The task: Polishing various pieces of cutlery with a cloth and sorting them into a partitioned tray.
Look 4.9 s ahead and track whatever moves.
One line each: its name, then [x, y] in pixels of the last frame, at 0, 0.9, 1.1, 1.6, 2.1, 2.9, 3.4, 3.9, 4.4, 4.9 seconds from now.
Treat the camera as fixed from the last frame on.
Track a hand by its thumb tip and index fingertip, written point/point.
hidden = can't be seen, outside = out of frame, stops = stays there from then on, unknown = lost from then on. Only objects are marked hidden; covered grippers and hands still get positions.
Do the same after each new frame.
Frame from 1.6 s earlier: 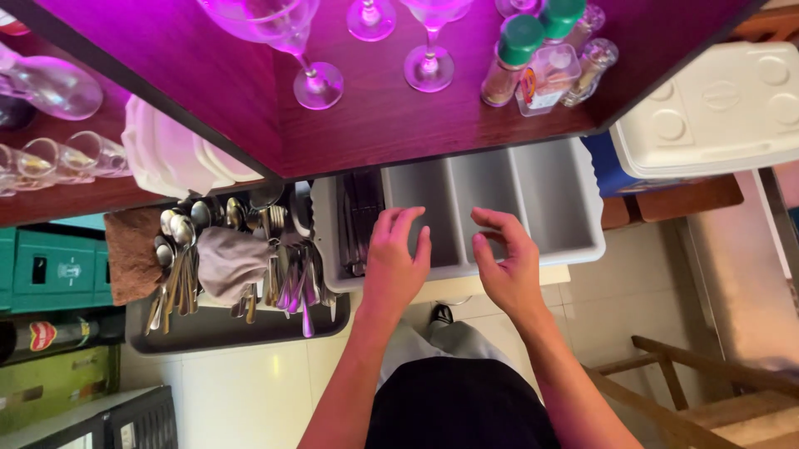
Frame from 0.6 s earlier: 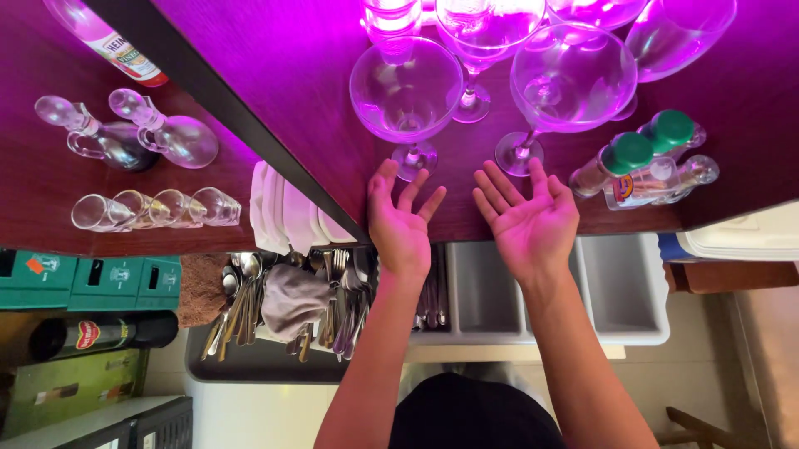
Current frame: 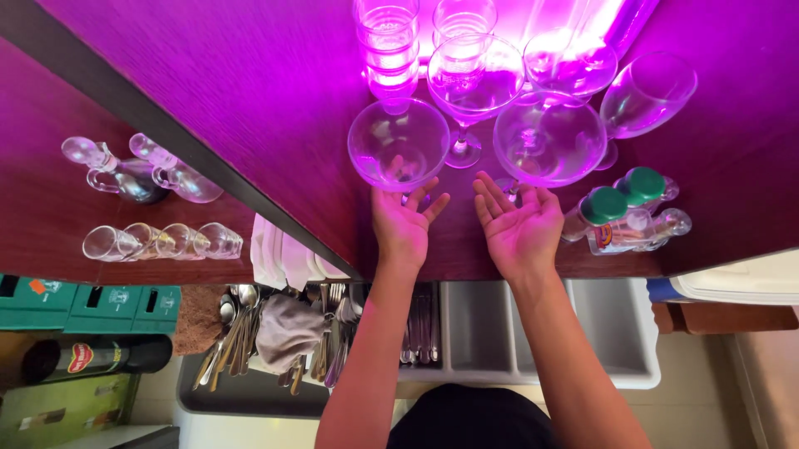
clear margarita glass: [401, 152] [409, 171] [421, 182] [406, 247] [417, 340] outside outside hidden hidden hidden
wide clear margarita glass: [544, 147] [535, 155] [527, 166] [527, 244] outside outside hidden hidden hidden hidden
left hand: [381, 177]/[400, 158] [369, 173]/[409, 165] [367, 177]/[409, 166] [354, 217]/[399, 209] [389, 254]/[440, 265] outside outside unknown
right hand: [541, 186]/[516, 175] [551, 163]/[513, 163] [543, 168]/[504, 169] [540, 219]/[501, 215] [588, 372]/[539, 334] outside unknown

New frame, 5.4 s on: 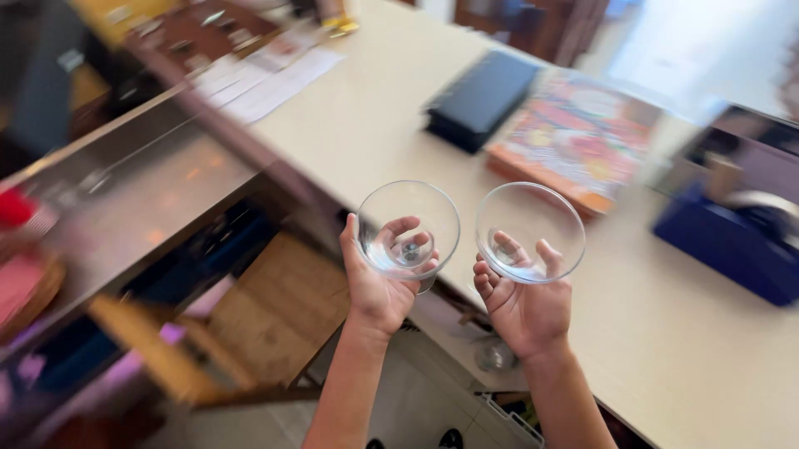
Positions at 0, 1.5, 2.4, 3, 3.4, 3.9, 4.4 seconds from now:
clear margarita glass: [409, 237] outside outside [43, 227] [46, 221] [36, 224] [44, 228]
wide clear margarita glass: [526, 239] outside [71, 216] [115, 208] [107, 206] [93, 206] [98, 206]
left hand: [348, 217]/[412, 223] outside outside [1, 230]/[44, 224] [9, 227]/[39, 223] outside/[34, 226] [6, 242]/[36, 245]
right hand: [541, 242]/[498, 237] outside [79, 209]/[52, 217] [124, 200]/[108, 209] [113, 195]/[101, 205] [103, 195]/[85, 206] [107, 204]/[106, 211]

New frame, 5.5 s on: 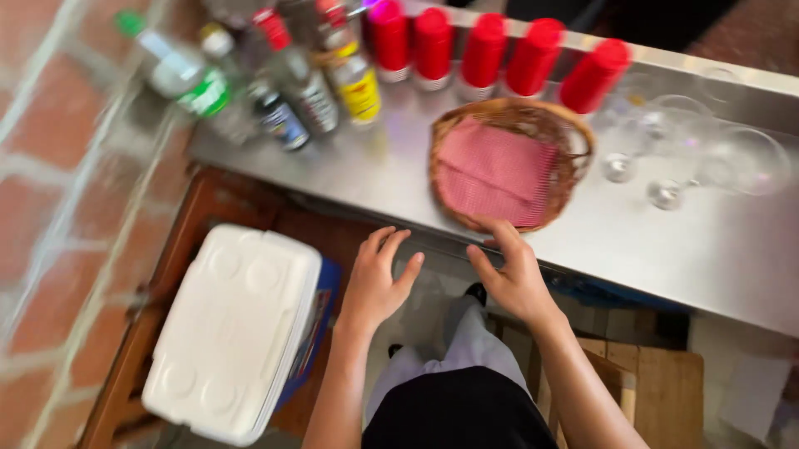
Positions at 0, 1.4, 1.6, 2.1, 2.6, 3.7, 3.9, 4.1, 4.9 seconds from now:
left hand: [419, 258]/[406, 232] outside outside outside outside outside outside outside outside
right hand: [474, 249]/[475, 218] outside outside outside outside outside outside outside outside

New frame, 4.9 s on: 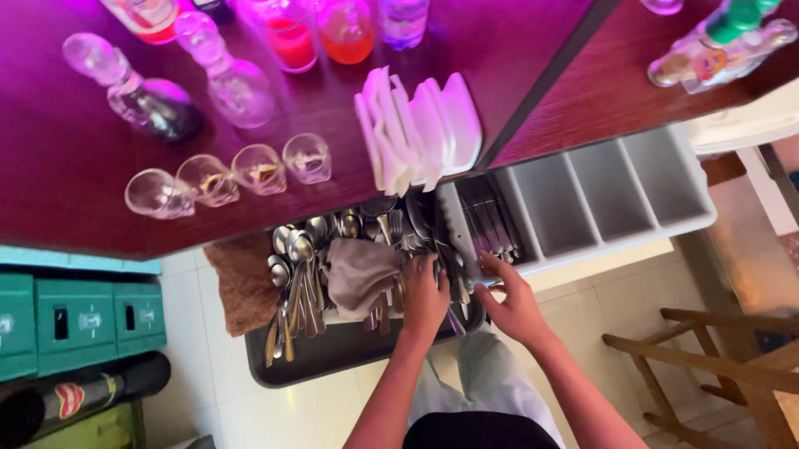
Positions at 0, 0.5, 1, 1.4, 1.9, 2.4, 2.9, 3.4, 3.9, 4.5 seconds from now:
light grey polishing cloth: [361, 274] [361, 274] [361, 274] [361, 274] [361, 274] [361, 274] [361, 274] [339, 297] [373, 282] [546, 287]
bunch of steel cake servers: [418, 224] [418, 224] [418, 224] [422, 216] [425, 223] [392, 241] [319, 272] [296, 276] [324, 261] [487, 268]
left hand: [443, 272]/[434, 256] [456, 261]/[433, 240] [438, 249]/[430, 241] [443, 250]/[428, 241] [425, 250]/[419, 247] [384, 273]/[381, 269] [309, 304]/[306, 300] [283, 306]/[283, 300] [305, 292]/[303, 285] [460, 289]/[454, 284]
right hand: [478, 288]/[485, 253] [469, 262]/[475, 230] [477, 255]/[481, 221] [478, 252]/[479, 218] [479, 253]/[481, 219] [478, 256]/[480, 237] [401, 288]/[409, 263] [337, 288]/[336, 271] [388, 267]/[391, 263] [588, 286]/[580, 277]

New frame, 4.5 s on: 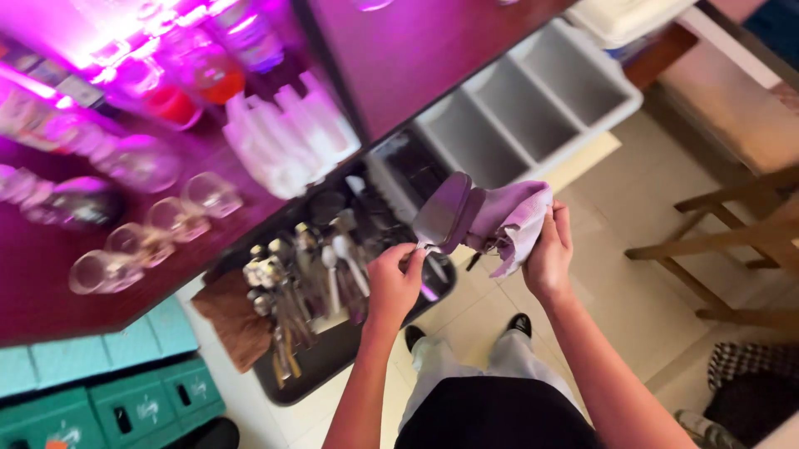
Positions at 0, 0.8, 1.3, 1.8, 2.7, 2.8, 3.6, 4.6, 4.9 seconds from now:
light grey polishing cloth: [514, 221] outside [735, 134] [705, 145] [765, 34] [756, 34] [724, 64] [652, 68] [633, 58]
bunch of steel cake servers: [441, 222] [723, 233] [675, 164] [688, 136] [729, 53] [723, 59] [715, 53] [628, 127] [584, 122]
left hand: [423, 250]/[418, 248] [741, 227]/[733, 223] [685, 172]/[671, 177] [693, 130]/[668, 135] [776, 72]/[769, 66] [777, 66]/[765, 65] [735, 89]/[716, 91] [644, 122]/[639, 136] [589, 148]/[591, 156]
right hand: [548, 207]/[539, 201] [761, 208]/[784, 179] [706, 164]/[706, 130] [728, 97]/[733, 90] [791, 13]/[768, 12] [777, 17]/[752, 30] [743, 42]/[719, 51] [652, 95]/[644, 80] [669, 26]/[657, 34]

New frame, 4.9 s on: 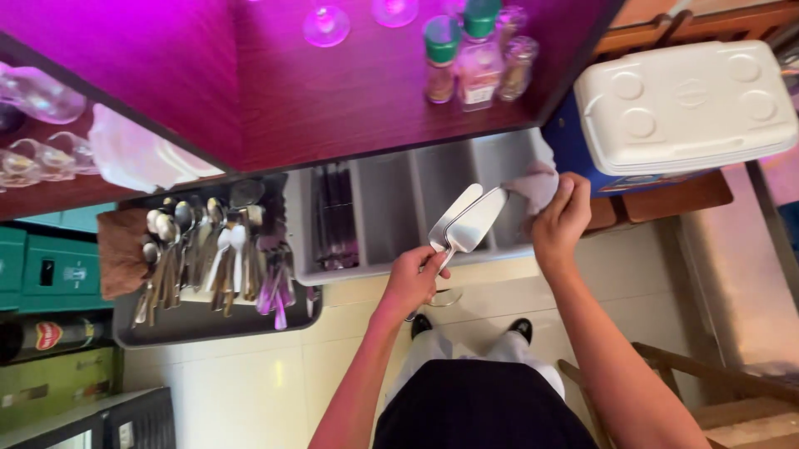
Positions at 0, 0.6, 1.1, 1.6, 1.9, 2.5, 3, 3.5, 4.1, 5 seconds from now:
light grey polishing cloth: [537, 190] [434, 222] [478, 194] [522, 203] [509, 221] [471, 184] [518, 181] [573, 180] [555, 176] [512, 202]
bunch of steel cake servers: [463, 227] [412, 221] [425, 228] [452, 210] [476, 212] [440, 216] [470, 209] [511, 194] [500, 186] [515, 164]
left hand: [443, 254]/[447, 262] [411, 255]/[412, 258] [413, 246]/[410, 252] [438, 236]/[440, 248] [455, 232]/[452, 250] [438, 229]/[429, 237] [458, 230]/[454, 242] [513, 216]/[517, 223] [509, 205]/[512, 217] [494, 201]/[495, 197]
right hand: [561, 179]/[553, 180] [433, 211]/[465, 198] [483, 193]/[487, 173] [531, 195]/[524, 192] [507, 202]/[506, 199] [467, 197]/[465, 173] [513, 186]/[512, 179] [574, 178]/[574, 182] [557, 180]/[566, 180] [523, 230]/[514, 203]

